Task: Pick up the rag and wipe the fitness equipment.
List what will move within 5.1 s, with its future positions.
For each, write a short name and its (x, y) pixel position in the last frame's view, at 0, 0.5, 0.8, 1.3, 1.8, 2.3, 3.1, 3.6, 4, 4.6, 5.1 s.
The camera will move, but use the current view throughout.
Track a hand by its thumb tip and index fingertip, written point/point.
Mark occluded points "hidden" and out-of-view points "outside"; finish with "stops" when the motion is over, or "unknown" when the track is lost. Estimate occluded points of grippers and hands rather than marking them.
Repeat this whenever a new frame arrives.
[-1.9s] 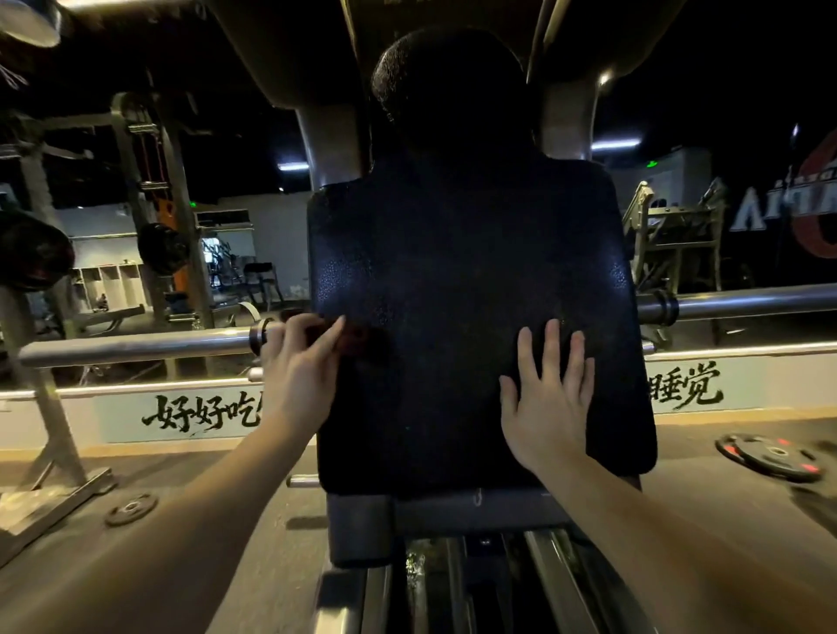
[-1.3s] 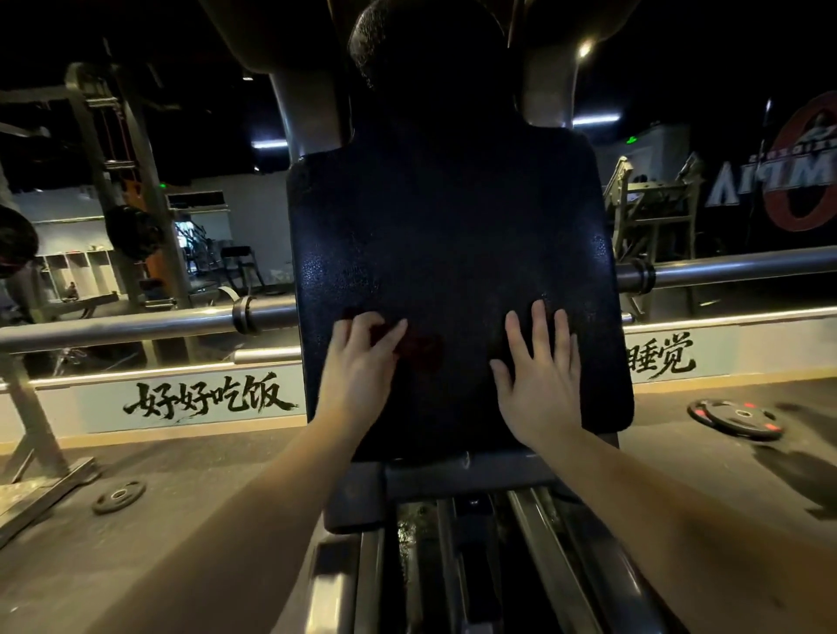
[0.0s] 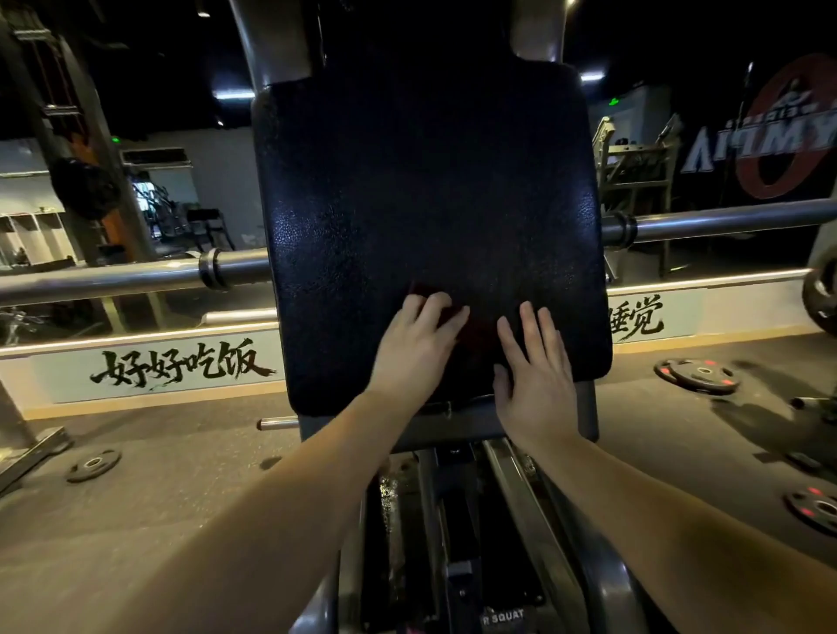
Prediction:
dark red rag: (442, 319) (399, 375) (348, 421) (424, 401) (497, 271) (536, 275) (561, 387) (409, 414) (323, 423) (350, 436) (404, 427)
left hand: (445, 332)/(453, 307) (395, 383)/(408, 353) (340, 452)/(357, 404) (397, 415)/(405, 381) (342, 402)/(316, 347) (344, 402)/(319, 350) (339, 402)/(290, 359) (317, 400)/(287, 364) (284, 396)/(287, 384) (303, 460)/(300, 431) (330, 464)/(300, 433)
right hand: (504, 362)/(511, 317) (502, 367)/(510, 320) (502, 366)/(509, 321) (449, 381)/(420, 381) (477, 288)/(482, 255) (528, 303)/(532, 267) (566, 389)/(588, 375) (409, 412)/(431, 411) (318, 418)/(332, 414) (337, 452)/(341, 416) (400, 438)/(399, 412)

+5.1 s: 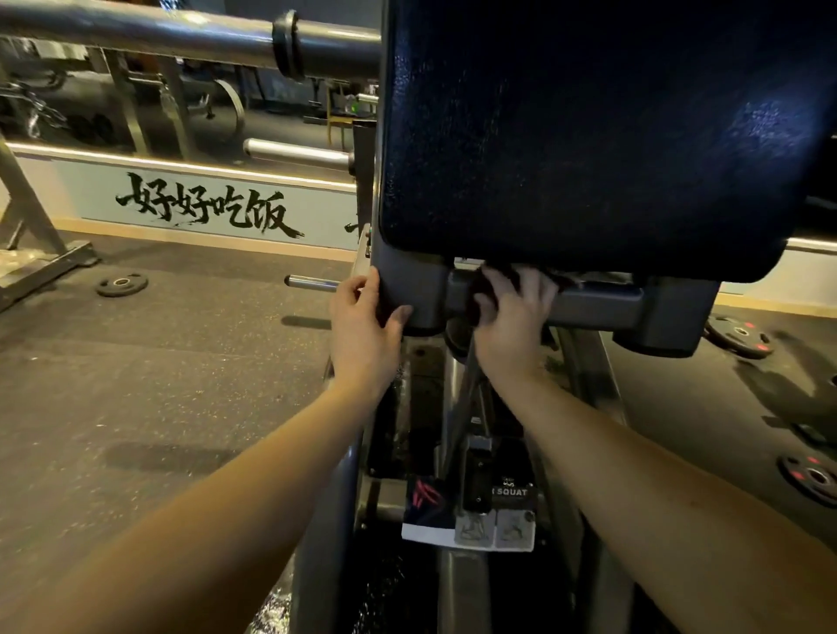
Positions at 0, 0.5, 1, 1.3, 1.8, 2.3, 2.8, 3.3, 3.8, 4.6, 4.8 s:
dark red rag: (490, 290) (632, 311) (635, 419) (539, 548) (426, 611) outside outside outside outside (462, 560) (455, 601)
left hand: (404, 309)/(374, 270) (459, 314)/(425, 266) (533, 361)/(513, 301) (493, 524)/(490, 470) (422, 597)/(425, 585) (442, 617)/(412, 610) outside (449, 633)/(457, 624) (449, 609)/(467, 578) (428, 547)/(442, 537) (428, 552)/(446, 531)
right hand: (484, 301)/(488, 272) (620, 332)/(628, 307) (627, 419)/(638, 400) (547, 516)/(546, 522) (444, 627)/(437, 608) outside outside outside outside (458, 571)/(483, 556) (449, 609)/(474, 589)

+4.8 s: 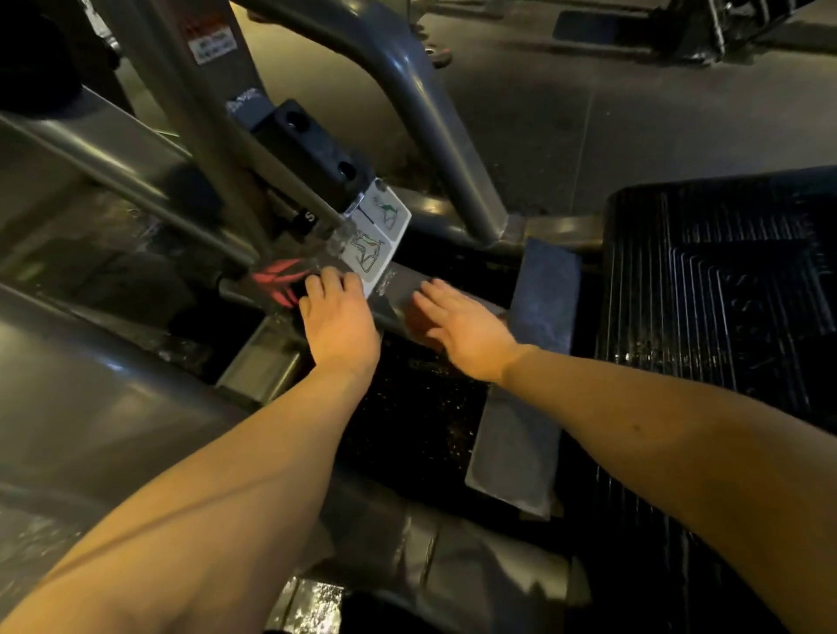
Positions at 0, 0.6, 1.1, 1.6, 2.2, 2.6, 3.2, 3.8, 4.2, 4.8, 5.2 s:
dark red rag: (426, 320) (501, 327) (502, 447) (518, 393) (513, 338) (539, 246) (563, 424) outside outside outside outside
left hand: (361, 328)/(348, 287) (437, 335)/(425, 304) (489, 362)/(460, 313) (498, 362)/(454, 315) (467, 347)/(454, 323) (466, 346)/(456, 314) (525, 333)/(505, 310) outside outside outside outside
right hand: (432, 330)/(424, 290) (526, 318)/(514, 296) (515, 495)/(506, 439) (532, 432)/(529, 391) (535, 354)/(529, 324) (552, 260)/(548, 249) (582, 399)/(564, 403) outside outside outside outside

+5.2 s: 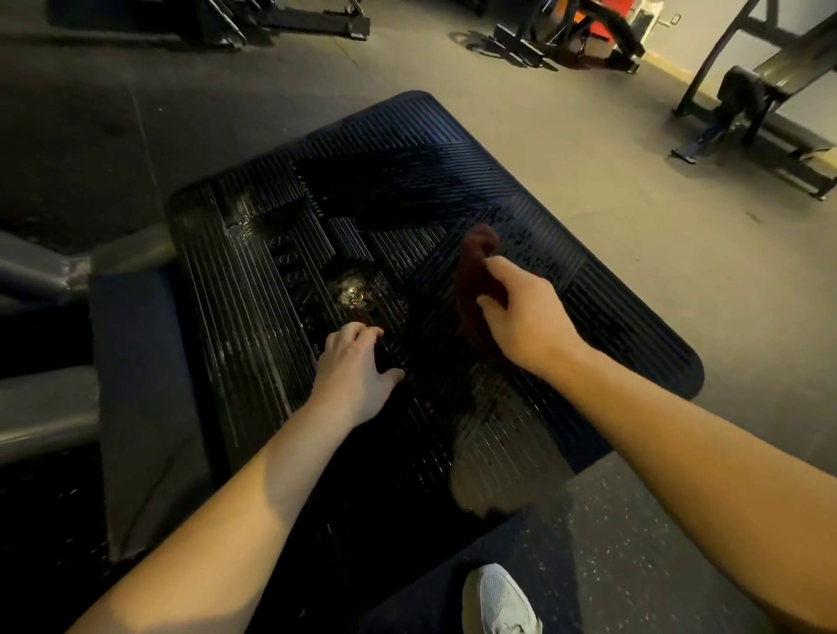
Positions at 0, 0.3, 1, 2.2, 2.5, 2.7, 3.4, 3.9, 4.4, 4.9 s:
dark red rag: (479, 288) (438, 323) (510, 214) (486, 288) (526, 271) (465, 397) (531, 282) (434, 403) (500, 300) (565, 381)
left hand: (404, 367)/(378, 325) (394, 386)/(358, 330) (408, 384)/(365, 326) (412, 385)/(367, 329) (412, 396)/(369, 335) (411, 397)/(372, 335) (422, 403)/(377, 339) (386, 414)/(373, 363) (489, 405)/(454, 345) (546, 433)/(505, 361)
right hand: (486, 300)/(474, 275) (419, 376)/(410, 329) (499, 236)/(505, 215) (511, 315)/(498, 290) (513, 301)/(518, 279) (465, 443)/(459, 412) (521, 308)/(525, 287) (448, 447)/(437, 416) (524, 309)/(514, 278) (572, 414)/(565, 377)

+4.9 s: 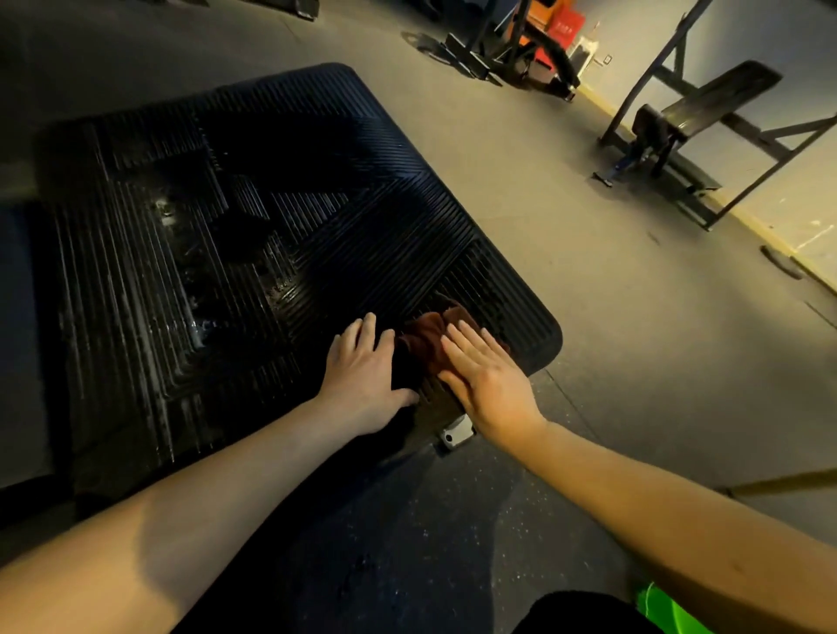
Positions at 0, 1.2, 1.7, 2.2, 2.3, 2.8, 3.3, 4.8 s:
dark red rag: (439, 340) (468, 240) (481, 258) (484, 331) (470, 306) (445, 376) (378, 344) (268, 403)
left hand: (418, 388)/(388, 320) (449, 377)/(417, 307) (451, 378)/(418, 309) (411, 395)/(383, 327) (404, 400)/(377, 334) (379, 421)/(354, 357) (335, 424)/(297, 352) (205, 441)/(151, 369)
right hand: (442, 370)/(442, 337) (497, 271)/(472, 234) (501, 275)/(479, 252) (506, 356)/(496, 335) (486, 325)/(468, 310) (459, 416)/(450, 391) (399, 372)/(388, 349) (281, 422)/(271, 403)

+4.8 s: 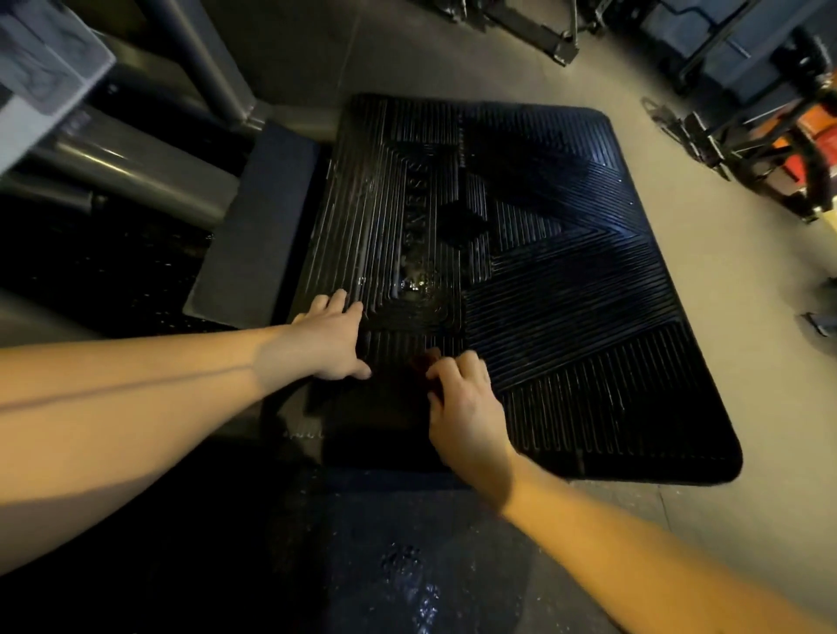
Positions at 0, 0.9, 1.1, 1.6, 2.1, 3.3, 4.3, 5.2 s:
dark red rag: (432, 369) (377, 301) (376, 306) (367, 382) (411, 310) (382, 317) (390, 224) (400, 281)
left hand: (369, 372)/(357, 296) (344, 361)/(344, 291) (339, 359)/(341, 292) (358, 288)/(351, 273) (412, 233)/(417, 275) (388, 288)/(384, 276) (393, 241)/(387, 223) (399, 289)/(400, 285)
right hand: (433, 390)/(433, 370) (394, 306)/(395, 294) (389, 327)/(386, 312) (392, 389)/(380, 366) (445, 291)/(438, 274) (403, 281)/(392, 279) (430, 279)/(452, 251) (429, 280)/(451, 252)

